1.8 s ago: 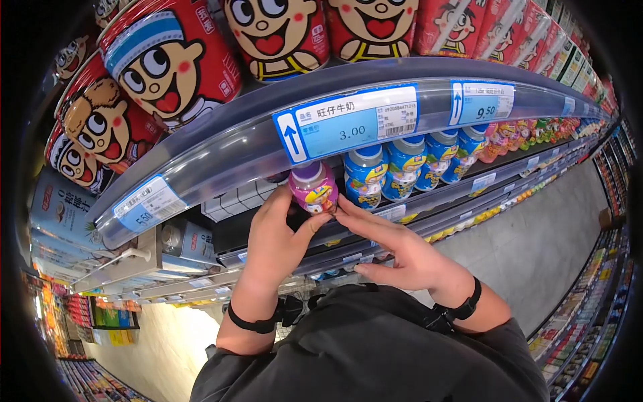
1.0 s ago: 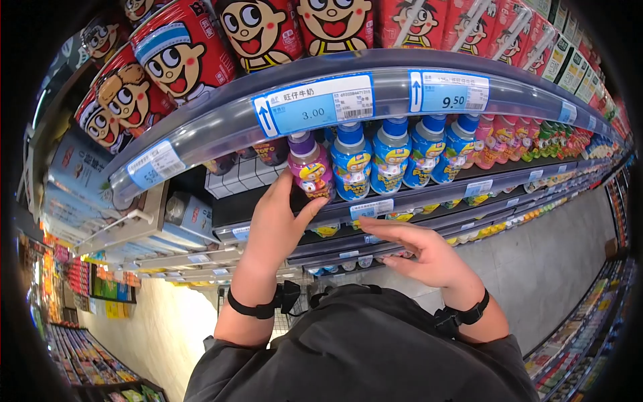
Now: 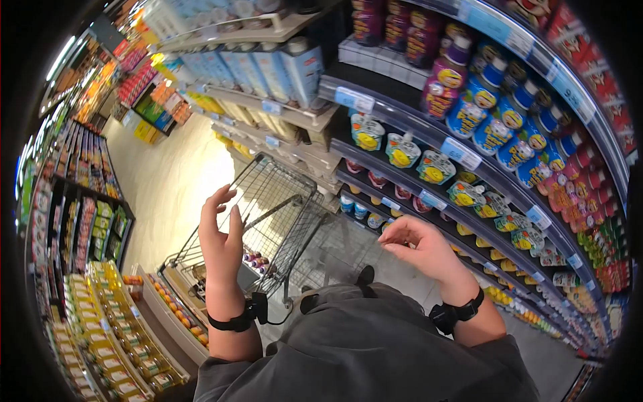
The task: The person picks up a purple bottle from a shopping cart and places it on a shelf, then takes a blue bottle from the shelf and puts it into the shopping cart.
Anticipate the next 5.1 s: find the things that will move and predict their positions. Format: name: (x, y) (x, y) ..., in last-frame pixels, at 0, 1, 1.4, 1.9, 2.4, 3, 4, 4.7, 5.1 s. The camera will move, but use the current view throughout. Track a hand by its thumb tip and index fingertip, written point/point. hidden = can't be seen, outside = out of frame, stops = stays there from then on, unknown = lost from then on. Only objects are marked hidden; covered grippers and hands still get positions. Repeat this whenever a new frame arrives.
purple Pororo drink bottle: (264, 267) (264, 267) (264, 267) (264, 267) (264, 267) (263, 268) (218, 283) (181, 340) (195, 316)
left hand: (235, 207)/(228, 187) (157, 332)/(151, 323) (169, 342)/(163, 334) (190, 300)/(188, 293) (257, 271)/(255, 273) (263, 266)/(267, 268) (207, 288)/(213, 283) (154, 324)/(173, 329) (187, 325)/(191, 309)
right hand: (388, 249)/(385, 238) (218, 328)/(218, 326) (205, 317)/(206, 314) (217, 271)/(219, 271) (255, 262)/(259, 264) (263, 269)/(264, 270) (229, 282)/(219, 275) (195, 350)/(194, 339) (205, 334)/(205, 318)

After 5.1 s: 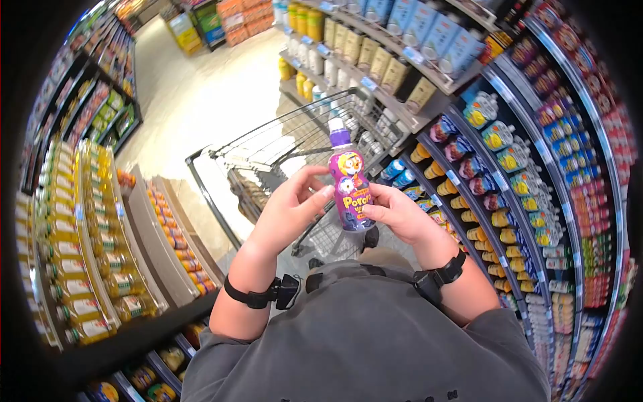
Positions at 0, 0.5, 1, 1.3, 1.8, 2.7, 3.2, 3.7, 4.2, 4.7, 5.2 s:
purple Pororo drink bottle: (350, 181) (479, 174) (527, 175) (529, 156) (542, 87) stops
left hand: (332, 191)/(330, 175) (476, 195)/(470, 181) (524, 191)/(517, 177) (526, 174)/(519, 156) (537, 105)/(536, 85) (533, 104)/(533, 89) (532, 107)/(531, 91) (524, 92)/(526, 78) (490, 113)/(490, 98) (432, 107)/(429, 88) (270, 133)/(267, 119)
right hand: (360, 209)/(345, 194) (481, 197)/(468, 185) (524, 193)/(516, 184) (528, 177)/(522, 165) (545, 135)/(546, 112) (540, 126)/(542, 104) (545, 149)/(546, 127) (549, 190)/(549, 177) (533, 209)/(535, 206) (514, 197)/(515, 193) (444, 183)/(446, 180)

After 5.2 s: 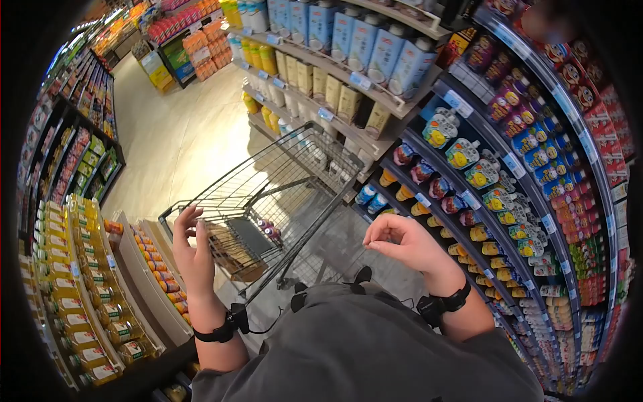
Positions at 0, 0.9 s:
left hand: (199, 222)/(196, 207) (170, 265)/(165, 254)
right hand: (373, 247)/(374, 243) (254, 249)/(253, 243)

